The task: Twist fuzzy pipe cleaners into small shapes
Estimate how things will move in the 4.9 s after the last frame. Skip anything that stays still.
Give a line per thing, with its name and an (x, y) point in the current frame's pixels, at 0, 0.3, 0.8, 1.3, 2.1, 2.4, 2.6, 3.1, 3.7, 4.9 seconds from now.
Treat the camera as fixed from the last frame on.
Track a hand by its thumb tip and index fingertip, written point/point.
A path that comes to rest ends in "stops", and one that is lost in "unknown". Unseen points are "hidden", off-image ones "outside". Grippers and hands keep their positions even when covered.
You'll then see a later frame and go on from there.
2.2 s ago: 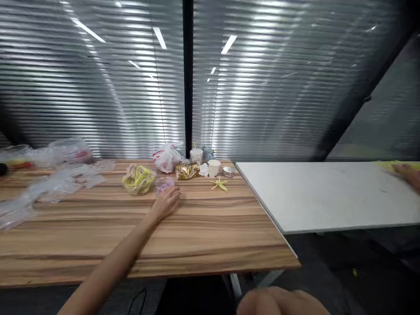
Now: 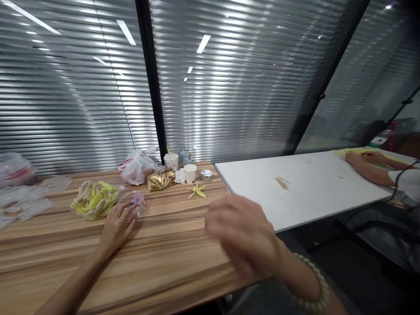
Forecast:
bunch of beige pipe cleaners: (283, 183) (283, 183) hidden hidden hidden (158, 207) (161, 204) (156, 211) (148, 221) (153, 217)
left hand: (135, 216)/(138, 205) (132, 211)/(132, 204) (139, 197)/(139, 207) (144, 198)/(141, 208) (132, 202)/(136, 199) (131, 201)/(136, 203) (132, 199)/(136, 199) (163, 211)/(163, 215) stops
right hand: (215, 230)/(203, 223) (260, 177)/(261, 173) (280, 184)/(278, 187) (264, 189)/(262, 192) (214, 193)/(206, 183) (178, 207)/(170, 200) (176, 206)/(172, 198) unknown

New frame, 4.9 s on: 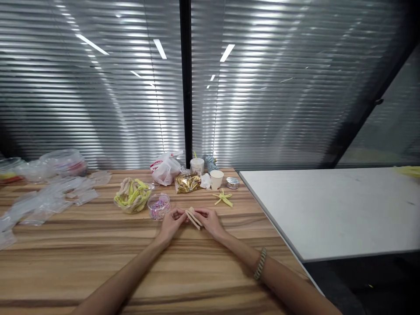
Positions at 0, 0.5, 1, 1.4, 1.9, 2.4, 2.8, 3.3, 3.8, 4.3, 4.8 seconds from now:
bunch of beige pipe cleaners: (194, 219) (194, 221) (194, 216) (194, 213) (197, 212) (196, 214) (198, 211) (197, 212) (192, 212) (189, 216) (188, 220)
left hand: (190, 214)/(188, 216) (192, 216)/(190, 217) (190, 214)/(189, 215) (188, 213)/(186, 213) (192, 215)/(190, 217) (193, 216)/(192, 219) (195, 222)/(194, 223) (195, 223)/(197, 229) (192, 219)/(193, 216) (193, 218)/(192, 224) (195, 226)/(184, 231)
right hand: (193, 213)/(190, 211) (192, 214)/(187, 218) (191, 215)/(191, 222) (193, 214)/(191, 216) (195, 211)/(195, 218) (193, 216)/(195, 218) (197, 211)/(196, 215) (197, 212)/(194, 211) (193, 218)/(190, 203) (195, 223)/(186, 212) (197, 226)/(186, 217)

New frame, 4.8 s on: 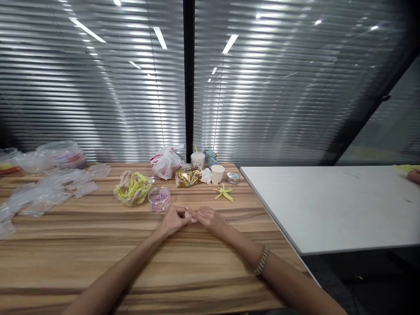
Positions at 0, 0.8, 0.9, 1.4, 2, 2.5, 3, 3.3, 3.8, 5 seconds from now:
bunch of beige pipe cleaners: (188, 214) (196, 206) (194, 210) (195, 209) (195, 207) (193, 209) (191, 207) (191, 208) (127, 177) (125, 177)
left hand: (196, 219)/(185, 224) (194, 209)/(194, 215) (192, 208)/(193, 212) (191, 210)/(192, 212) (189, 207)/(192, 207) (194, 212)/(194, 205) (190, 205)/(190, 209) (192, 208)/(191, 205) (139, 181)/(140, 176) (129, 185)/(132, 182)
right hand: (197, 219)/(187, 210) (201, 207)/(197, 206) (200, 209)/(196, 208) (200, 214)/(196, 210) (201, 211)/(195, 207) (197, 214)/(193, 209) stops

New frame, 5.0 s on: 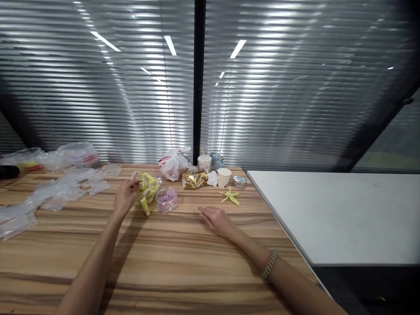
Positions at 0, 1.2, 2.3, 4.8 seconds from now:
small yellow pipe cleaner bundle: (145, 207) (145, 216) hidden hidden
left hand: (139, 184)/(142, 182) (149, 216)/(147, 217) (152, 184)/(152, 180) (176, 200)/(176, 206)
right hand: (203, 217)/(199, 210) (203, 217)/(198, 210) (257, 184)/(254, 179) (322, 195)/(318, 191)

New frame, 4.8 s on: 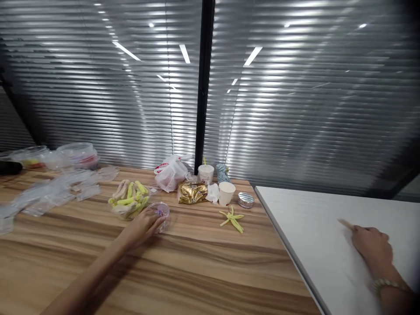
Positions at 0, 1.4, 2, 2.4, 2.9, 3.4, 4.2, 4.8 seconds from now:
bunch of beige pipe cleaners: (346, 225) (185, 241) (184, 242) (185, 239) (188, 240) (199, 230) (187, 239) (179, 242)
left hand: (164, 219)/(164, 225) (183, 237)/(186, 228) (183, 239)/(185, 227) (184, 238)/(186, 226) (186, 241)/(189, 225) (192, 247)/(193, 246) (185, 239)/(187, 230) (185, 239)/(186, 243)
right hand: (357, 228)/(350, 221) (185, 239)/(187, 231) (188, 237)/(187, 232) (190, 237)/(187, 233) (191, 233)/(189, 230) (198, 223)/(197, 223) (190, 228)/(183, 226) (185, 232)/(183, 239)

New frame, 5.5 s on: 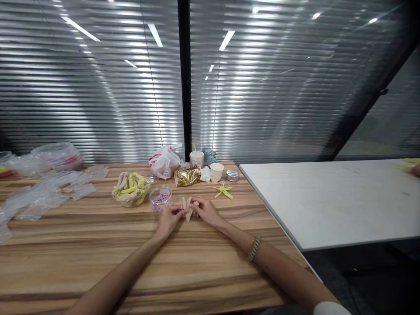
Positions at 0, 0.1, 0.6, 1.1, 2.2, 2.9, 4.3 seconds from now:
right hand: (190, 205)/(188, 203) (189, 207)/(188, 203) (186, 214)/(188, 210) (188, 210)/(190, 210) (190, 206)/(192, 207) (191, 208)/(193, 205) (191, 214)/(184, 208)

